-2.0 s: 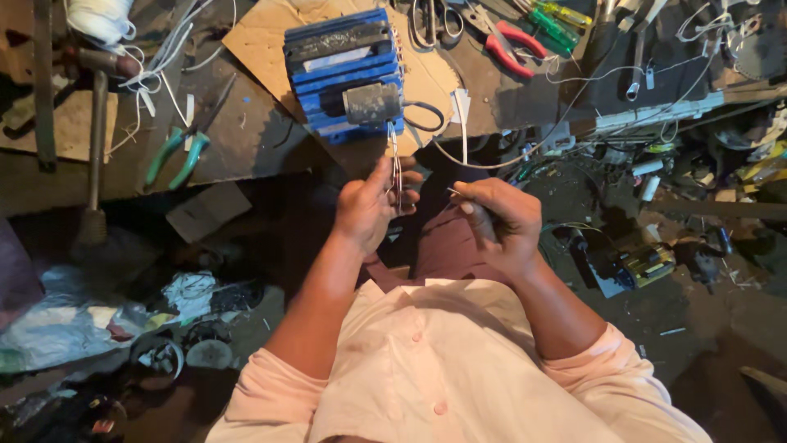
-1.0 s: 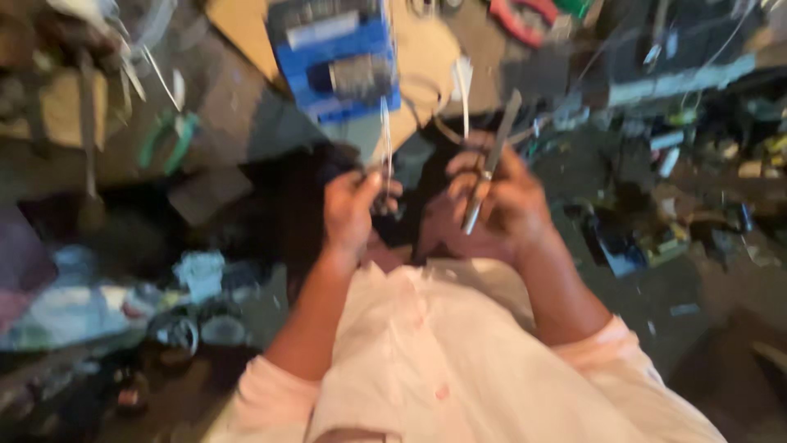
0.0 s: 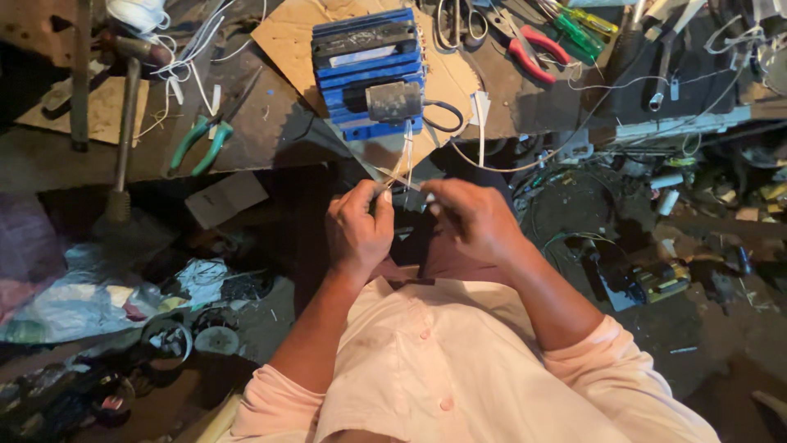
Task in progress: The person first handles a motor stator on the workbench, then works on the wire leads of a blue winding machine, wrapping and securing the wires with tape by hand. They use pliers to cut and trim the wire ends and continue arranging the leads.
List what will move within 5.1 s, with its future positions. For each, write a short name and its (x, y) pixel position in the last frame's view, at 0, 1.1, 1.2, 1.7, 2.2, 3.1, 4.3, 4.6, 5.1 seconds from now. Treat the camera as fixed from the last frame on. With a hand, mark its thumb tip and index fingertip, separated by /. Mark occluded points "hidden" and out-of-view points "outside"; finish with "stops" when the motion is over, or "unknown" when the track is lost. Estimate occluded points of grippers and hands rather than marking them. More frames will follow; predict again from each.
thin knife with pale handle: (412, 186) (404, 195) (413, 177) (446, 171) (457, 175) (461, 185) (469, 167) (464, 170) (403, 151)
left hand: (387, 192)/(382, 194) (384, 193)/(384, 198) (386, 195)/(386, 200) (378, 187)/(386, 193) (398, 189)/(404, 193) (379, 183)/(376, 183) (395, 171)/(392, 159) (404, 176)/(399, 173) (411, 176)/(407, 179)
right hand: (434, 212)/(423, 188) (429, 211)/(420, 192) (436, 206)/(426, 184) (459, 197)/(452, 178) (484, 204)/(469, 183) (491, 211)/(481, 194) (479, 188)/(477, 179) (483, 192)/(468, 172) (411, 165)/(408, 138)

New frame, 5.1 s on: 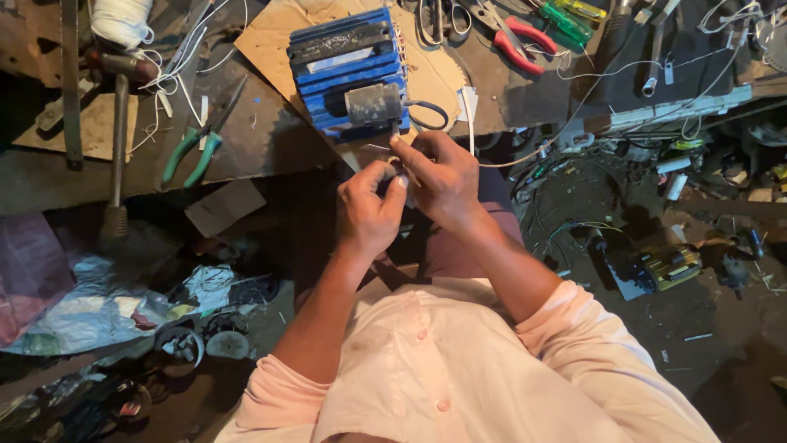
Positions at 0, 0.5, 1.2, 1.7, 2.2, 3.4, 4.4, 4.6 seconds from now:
thin knife with pale handle: (391, 151) (419, 216) (415, 191) (400, 149) (456, 145) (403, 154) (480, 195) (473, 202)
left hand: (400, 176)/(397, 180) (383, 164)/(382, 166) (399, 146)/(401, 143) (393, 155)/(398, 140) (406, 151)/(409, 146) (402, 155)/(408, 146) (397, 156)/(405, 159) (404, 169)/(407, 168)
right hand: (401, 165)/(394, 138) (426, 216)/(424, 192) (441, 204)/(424, 190) (412, 163)/(405, 139) (459, 154)/(458, 134) (411, 172)/(412, 151) (472, 205)/(477, 187) (469, 213)/(472, 196)

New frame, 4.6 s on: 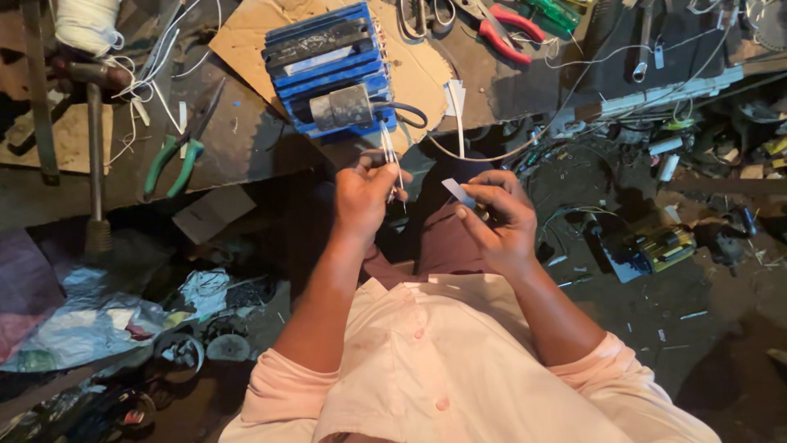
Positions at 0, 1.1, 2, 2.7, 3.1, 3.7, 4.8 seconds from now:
thin knife with pale handle: (465, 197) (449, 198) (430, 186) (418, 195) (396, 180) (415, 189) (398, 180)
left hand: (393, 165)/(396, 164) (376, 189)/(390, 174) (388, 158)/(396, 161) (385, 157)/(395, 157) (381, 158)/(392, 159) stops
right hand: (461, 209)/(463, 191) (455, 209)/(449, 191) (446, 194)/(449, 177) (419, 205)/(421, 188) (409, 192)/(404, 168) (425, 201)/(429, 168) (415, 192)/(407, 168)

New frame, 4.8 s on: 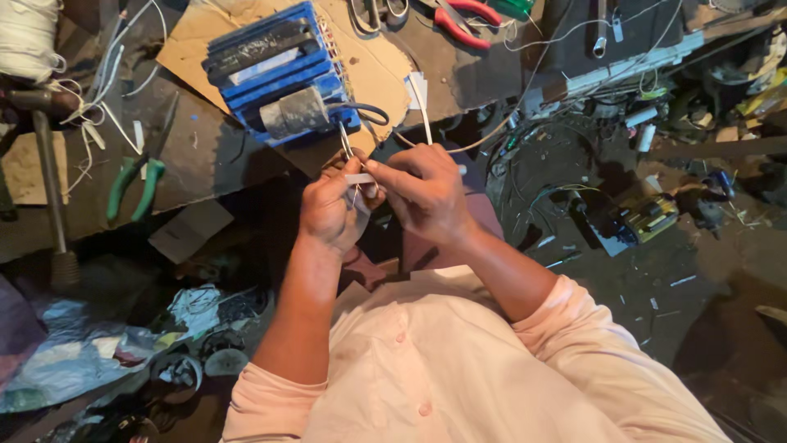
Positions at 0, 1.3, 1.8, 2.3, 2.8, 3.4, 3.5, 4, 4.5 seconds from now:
blue motor stator with wire leads: (280, 78) (271, 86) (270, 95) (268, 109) (283, 105) (258, 114) (261, 114) (285, 104) (309, 101)
thin knife with pale handle: (366, 178) (422, 51) (419, 54) (422, 59) (416, 58) (413, 55) (411, 56) (414, 56) (418, 48)
left hand: (349, 160)/(363, 159) (233, 70)/(208, 80) (223, 95)/(197, 107) (228, 110)/(196, 128) (253, 103)/(214, 113) (178, 86)/(175, 105) (183, 90)/(178, 108) (254, 95)/(224, 111) (334, 94)/(289, 89)
right hand: (386, 189)/(373, 166) (444, 71)/(438, 47) (444, 69)/(435, 42) (440, 73)/(440, 51) (437, 72)/(438, 57) (436, 71)/(436, 58) (437, 71)/(436, 59) (440, 71)/(440, 56) (436, 67)/(437, 51)

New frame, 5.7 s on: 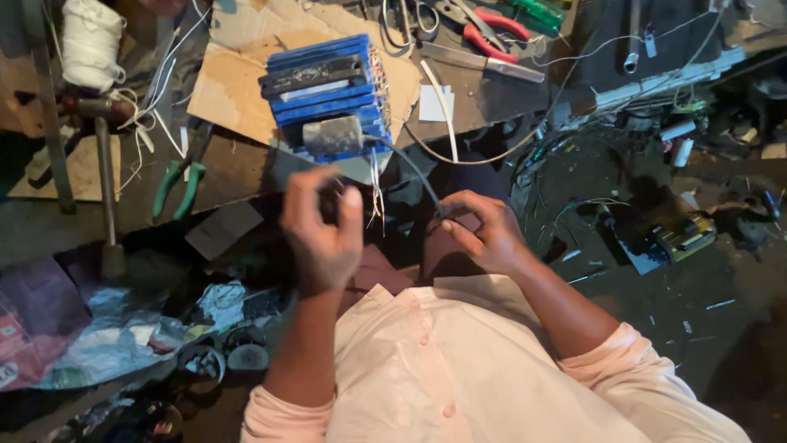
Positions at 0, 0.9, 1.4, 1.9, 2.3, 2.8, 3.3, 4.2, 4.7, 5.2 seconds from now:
left hand: (352, 191)/(335, 176) (388, 186)/(390, 185) (388, 187)/(392, 184) (387, 190)/(389, 187) (392, 188)/(393, 187) (384, 192)/(385, 189) (367, 201)/(371, 191) (348, 204)/(357, 180) (380, 178)/(379, 177) (383, 182)/(382, 175)
right hand: (448, 223)/(444, 207) (392, 204)/(393, 196) (400, 193)/(400, 191) (407, 191)/(407, 193) (396, 199)/(398, 195) (421, 192)/(422, 195) (428, 201)/(421, 197) (442, 205)/(437, 196) (412, 238)/(396, 222) (430, 190)/(419, 183)

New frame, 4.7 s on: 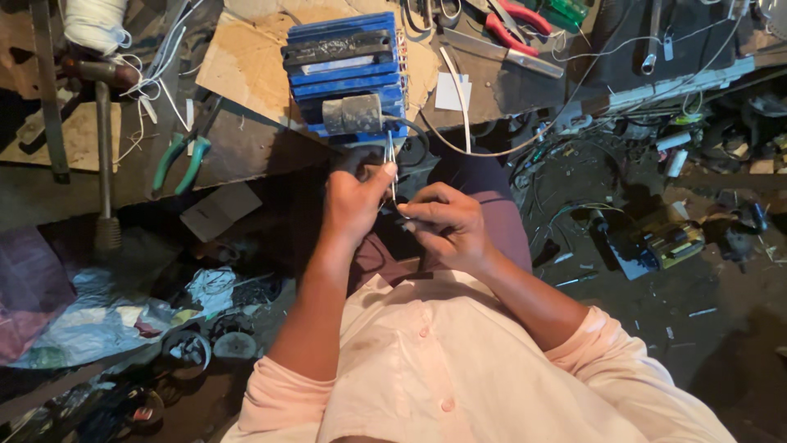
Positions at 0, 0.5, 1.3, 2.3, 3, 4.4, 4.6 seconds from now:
left hand: (390, 165)/(389, 164) (391, 170)/(390, 163) (395, 165)/(391, 173) (401, 166)/(402, 159) (439, 228)/(439, 221) (422, 261)/(434, 223) (424, 249)/(431, 221)
right hand: (419, 227)/(405, 210) (439, 180)/(429, 172) (427, 189)/(422, 183) (414, 179)/(407, 173) (471, 190)/(464, 182) (427, 255)/(438, 237) (432, 257)/(434, 238)

